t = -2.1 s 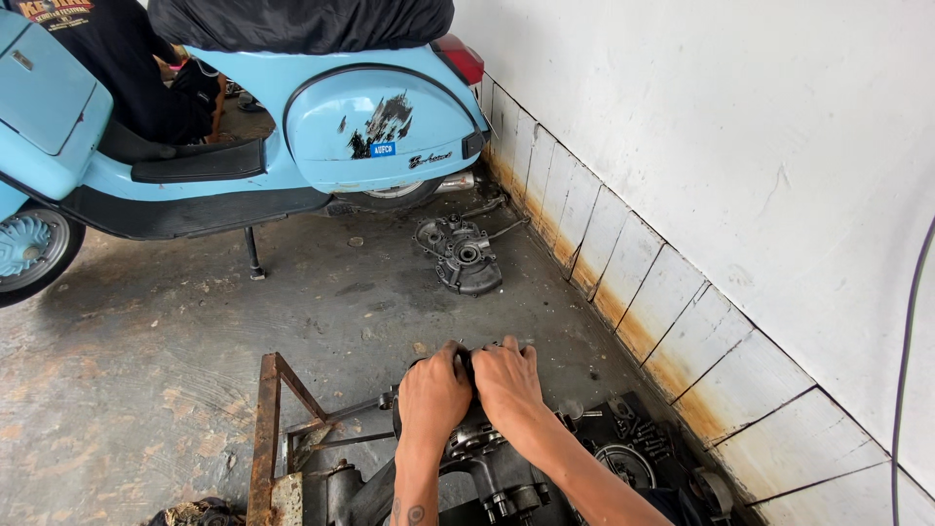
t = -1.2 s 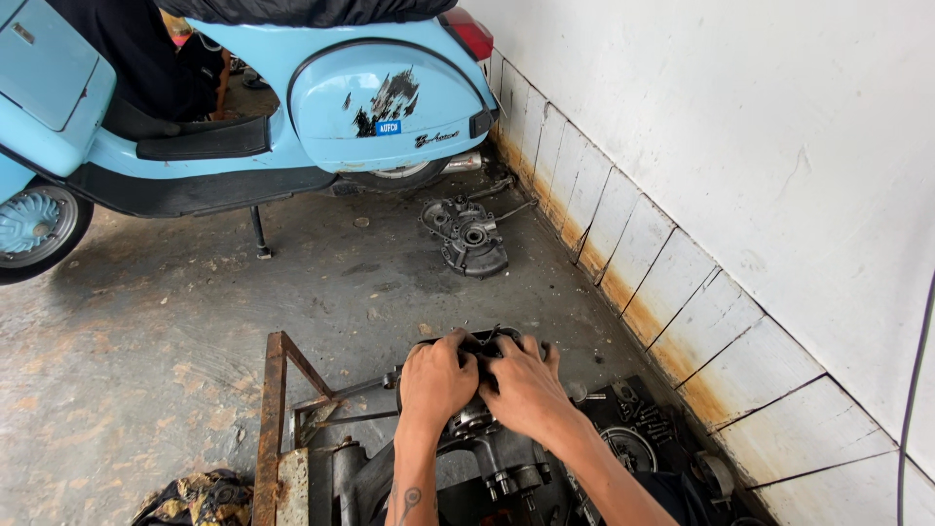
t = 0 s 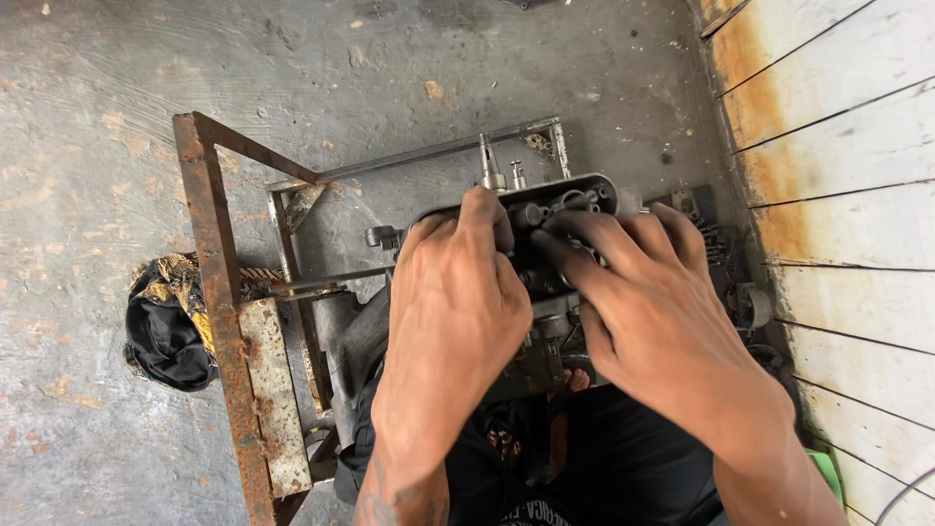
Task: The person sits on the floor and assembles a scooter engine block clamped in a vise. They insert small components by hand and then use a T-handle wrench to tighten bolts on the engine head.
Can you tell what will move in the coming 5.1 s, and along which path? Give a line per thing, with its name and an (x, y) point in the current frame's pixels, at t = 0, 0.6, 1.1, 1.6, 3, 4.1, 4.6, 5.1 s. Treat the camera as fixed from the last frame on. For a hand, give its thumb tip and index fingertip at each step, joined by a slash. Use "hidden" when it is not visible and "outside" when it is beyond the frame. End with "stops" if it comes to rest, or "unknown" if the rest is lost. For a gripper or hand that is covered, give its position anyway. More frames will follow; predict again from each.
dark metal carburetor housing with carburetor: (511, 245) (528, 258) (542, 287) (530, 278) (523, 285) (524, 283) (527, 261) (528, 257)
left hand: (471, 266)/(496, 222) (491, 297)/(508, 265) (495, 308)/(511, 266) (499, 299)/(506, 221) (506, 312)/(517, 256) (505, 312)/(529, 287) (506, 313)/(530, 294) (508, 308)/(522, 287)
right hand: (594, 299)/(542, 240) (596, 321)/(557, 264) (599, 349)/(552, 306) (590, 306)/(560, 285) (578, 281)/(550, 254) (587, 328)/(570, 318) (591, 325)/(553, 261) (583, 333)/(552, 265)

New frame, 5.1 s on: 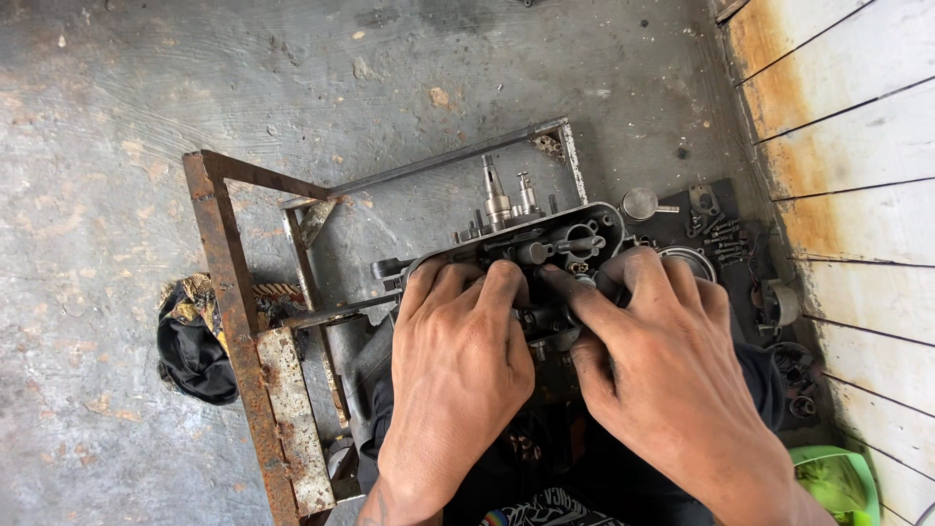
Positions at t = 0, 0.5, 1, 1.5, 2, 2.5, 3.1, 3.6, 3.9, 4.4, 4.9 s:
dark metal carburetor housing with carburetor: (519, 270) (524, 276) (521, 280) (521, 278) (523, 282) (519, 280) (515, 287) (511, 280) (526, 285) (522, 286) (524, 297)
left hand: (499, 324)/(512, 303) (499, 328)/(515, 301) (502, 336)/(516, 308) (502, 335)/(515, 306) (497, 334)/(511, 310) (500, 333)/(509, 311) (504, 320)/(513, 281) (516, 312)/(517, 301) (515, 311)/(514, 328) (515, 312)/(516, 303) (513, 317)/(511, 318)
right hand: (577, 344)/(545, 275) (588, 343)/(546, 271) (585, 345)/(551, 275) (586, 342)/(551, 274) (564, 323)/(563, 291) (579, 314)/(545, 282) (562, 316)/(544, 287) (540, 278)/(553, 260) (579, 281)/(561, 275) (580, 289)/(559, 292) (566, 303)/(558, 308)

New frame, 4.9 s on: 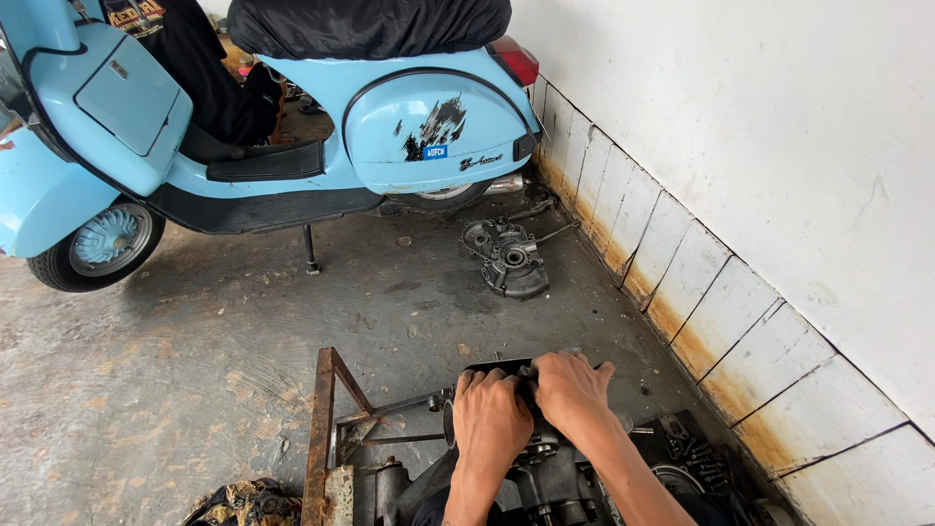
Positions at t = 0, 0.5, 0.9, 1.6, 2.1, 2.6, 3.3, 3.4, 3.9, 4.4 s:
left hand: (515, 395)/(514, 403) (514, 396)/(515, 401) (520, 390)/(516, 396) (517, 391)/(518, 397) (519, 393)/(513, 396) (515, 394)/(513, 401) (509, 396)/(515, 400) (508, 396)/(514, 399) (479, 395)/(495, 382) (492, 392)/(512, 394)
right hand: (543, 393)/(539, 395) (540, 391)/(544, 399) (549, 386)/(541, 389) (547, 387)/(542, 377) (552, 379)/(541, 390) (548, 386)/(537, 384) (538, 388)/(537, 378) (535, 387)/(536, 377) (547, 399)/(537, 393) (555, 406)/(531, 387)

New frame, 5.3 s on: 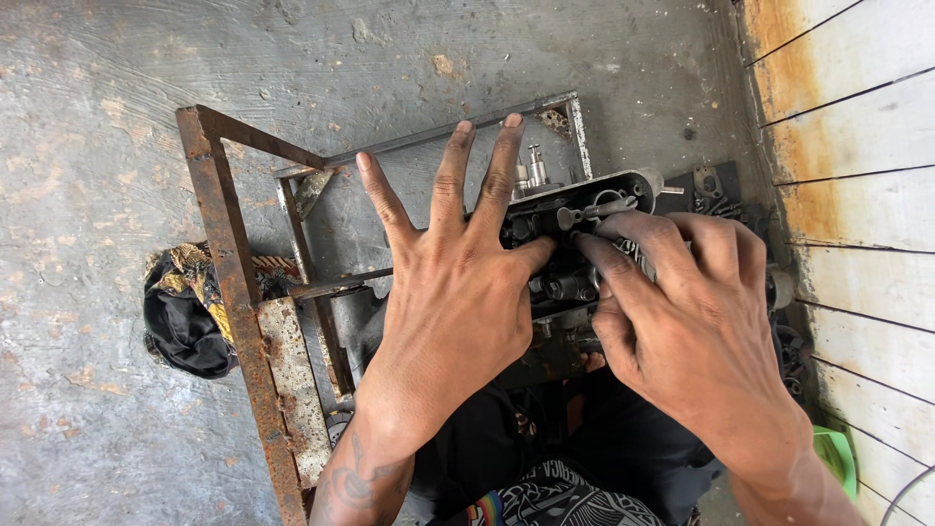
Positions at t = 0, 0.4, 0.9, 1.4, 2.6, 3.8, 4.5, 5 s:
dark metal carburetor housing with carburetor: (541, 248) (532, 255) (527, 259) (530, 253) (550, 248) (551, 260) (559, 268) (558, 270)
left hand: (516, 282)/(544, 269) (520, 287)/(531, 288) (522, 294)/(518, 308) (521, 285)/(522, 299) (536, 292)/(542, 229) (540, 285)/(537, 244) (529, 286)/(532, 244) (526, 287)/(526, 249)
right hand: (616, 293)/(588, 240) (594, 320)/(575, 266) (601, 289)/(566, 260) (603, 299)/(585, 273) (598, 209)/(587, 251) (624, 236)/(594, 259) (609, 268)/(604, 291) (613, 276)/(608, 291)

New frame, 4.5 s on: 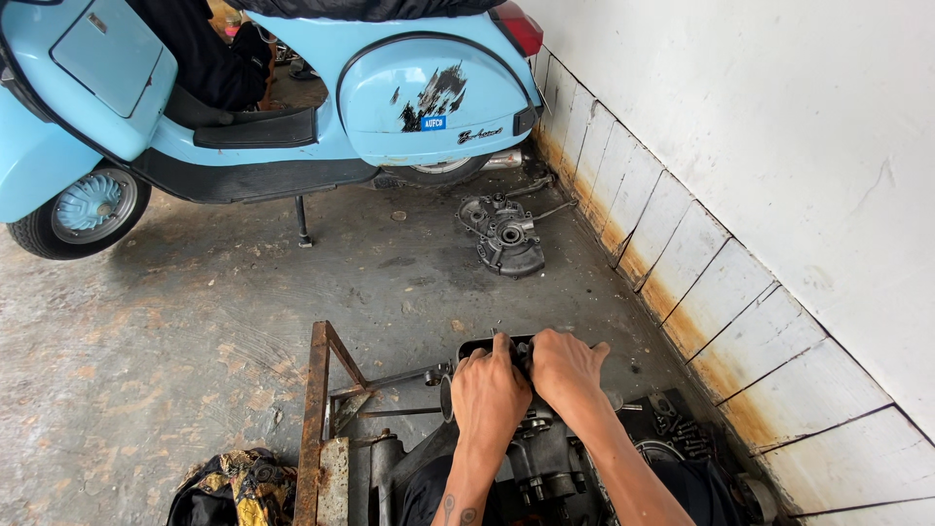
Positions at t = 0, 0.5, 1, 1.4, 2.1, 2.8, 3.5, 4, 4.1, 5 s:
left hand: (503, 371)/(503, 348) (502, 375)/(501, 354) (509, 375)/(511, 351) (519, 384)/(515, 357) (529, 408)/(518, 376) (515, 406)/(487, 399) (526, 362)/(521, 357) stops
right hand: (544, 366)/(541, 374) (547, 371)/(544, 374) (547, 358)/(539, 378) (538, 360)/(536, 360) (540, 360)/(542, 365) (554, 370)/(547, 337) (565, 347)/(557, 342) (566, 348)/(557, 340) (566, 355)/(558, 342) (559, 354)/(555, 340)

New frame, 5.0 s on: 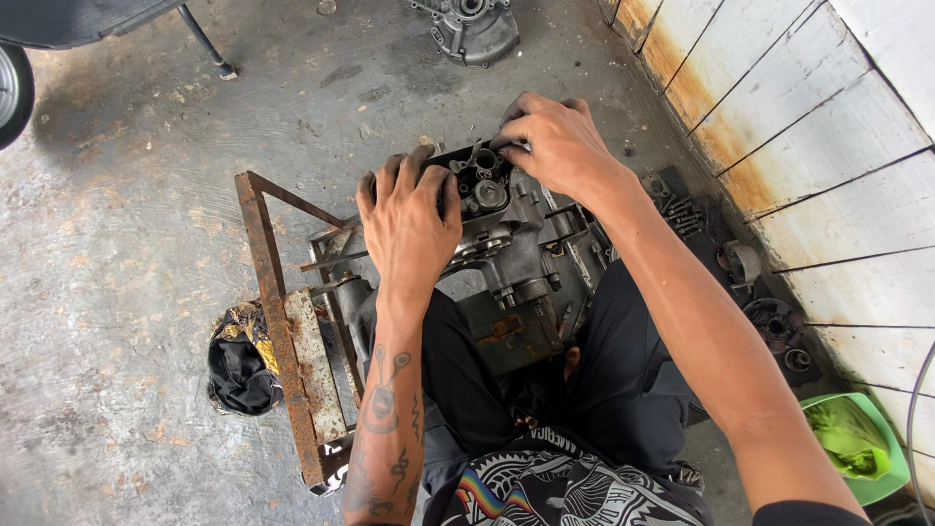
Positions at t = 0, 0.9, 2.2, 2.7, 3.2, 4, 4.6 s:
dark metal carburetor housing with carburetor: (446, 187) (445, 184) hidden hidden (468, 167) (439, 178) (449, 164)
left hand: (454, 182)/(445, 177) (481, 183)/(441, 155) unknown

